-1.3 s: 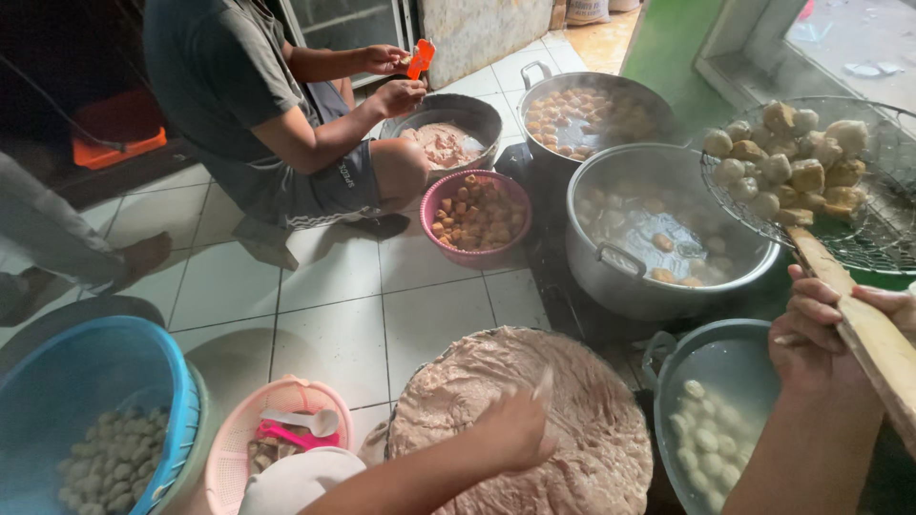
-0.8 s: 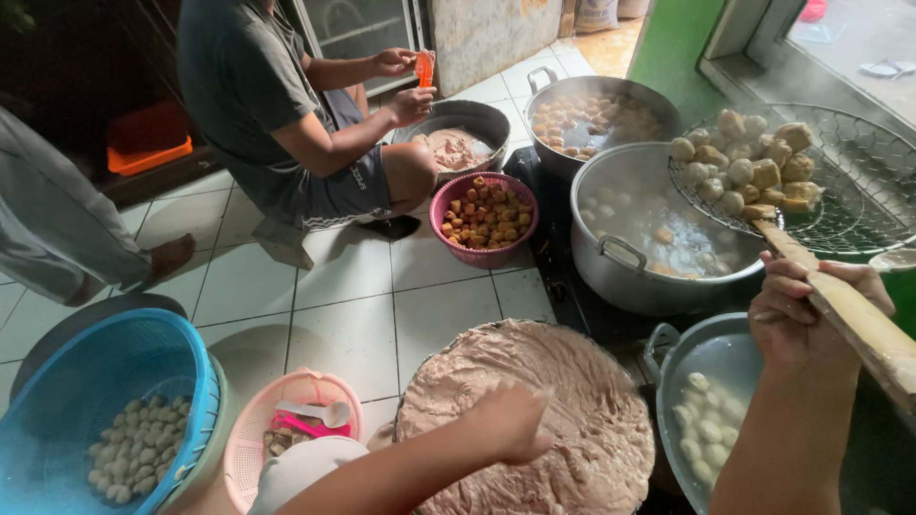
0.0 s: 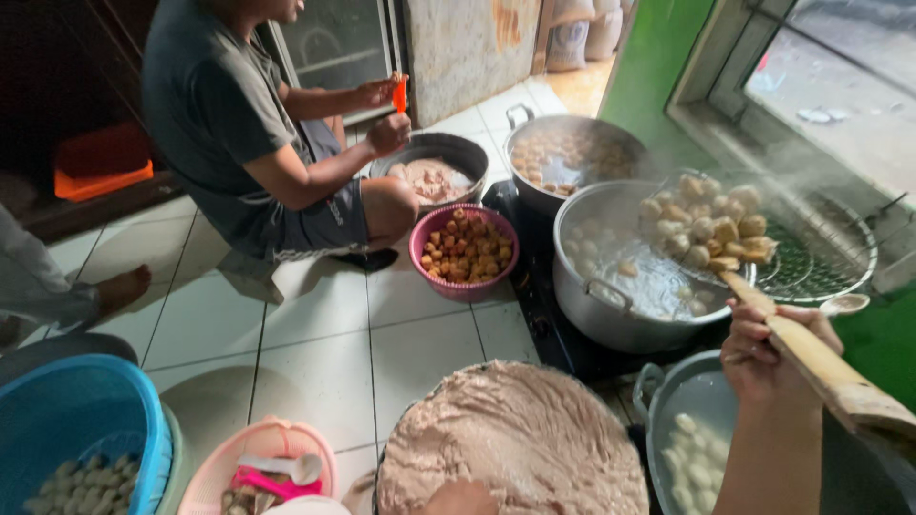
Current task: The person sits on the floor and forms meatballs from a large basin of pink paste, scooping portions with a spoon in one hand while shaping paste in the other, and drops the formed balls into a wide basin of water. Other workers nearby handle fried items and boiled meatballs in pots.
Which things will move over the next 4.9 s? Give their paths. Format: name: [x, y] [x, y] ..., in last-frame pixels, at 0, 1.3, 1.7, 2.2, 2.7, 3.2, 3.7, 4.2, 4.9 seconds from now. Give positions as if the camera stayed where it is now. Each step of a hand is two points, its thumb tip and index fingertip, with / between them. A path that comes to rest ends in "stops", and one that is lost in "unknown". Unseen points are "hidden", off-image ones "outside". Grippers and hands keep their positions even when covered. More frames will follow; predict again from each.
wire skimmer with bamboo handle: [730, 272] [725, 282] [741, 285] [745, 279] [736, 284] [671, 299] [659, 288] [683, 257] [671, 303]
metal spoon: [834, 306] [811, 303] [789, 301] [772, 292] [766, 295] [716, 299] [706, 305] [729, 289] [775, 334]
left hand: outside/[485, 513] outside outside outside outside outside outside outside outside
right hand: [791, 309]/[736, 300] [759, 300]/[729, 302] [731, 298]/[717, 304] [717, 301]/[709, 308] [734, 286]/[709, 296] [701, 294]/[680, 297] [667, 315]/[667, 312] [679, 323]/[686, 302] [776, 349]/[754, 358]

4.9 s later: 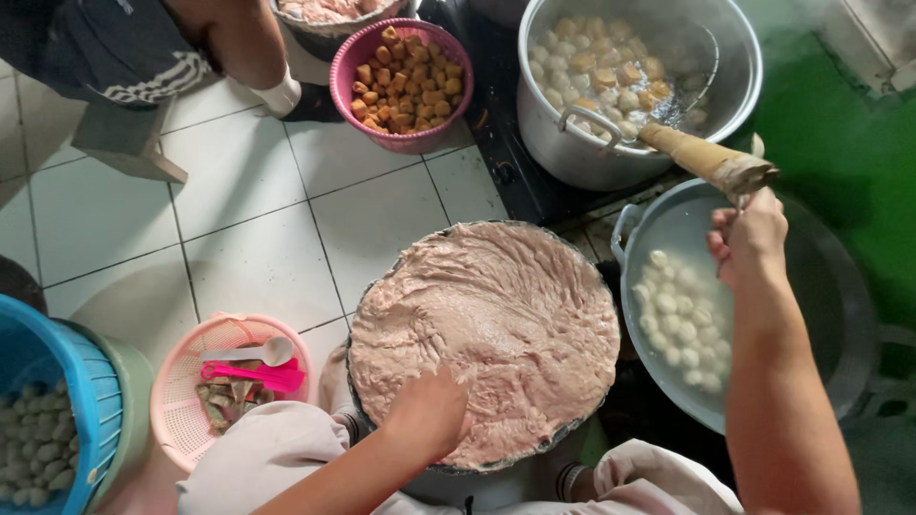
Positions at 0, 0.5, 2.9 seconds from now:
wire skimmer with bamboo handle: [666, 139] [611, 142] [611, 142]
metal spoon: [756, 154] [573, 274] [571, 274]
left hand: [468, 422]/[456, 399] [476, 426]/[465, 403] [473, 395]/[472, 384]
right hand: [754, 172]/[726, 184] [597, 275]/[588, 264] [681, 105]/[635, 99]

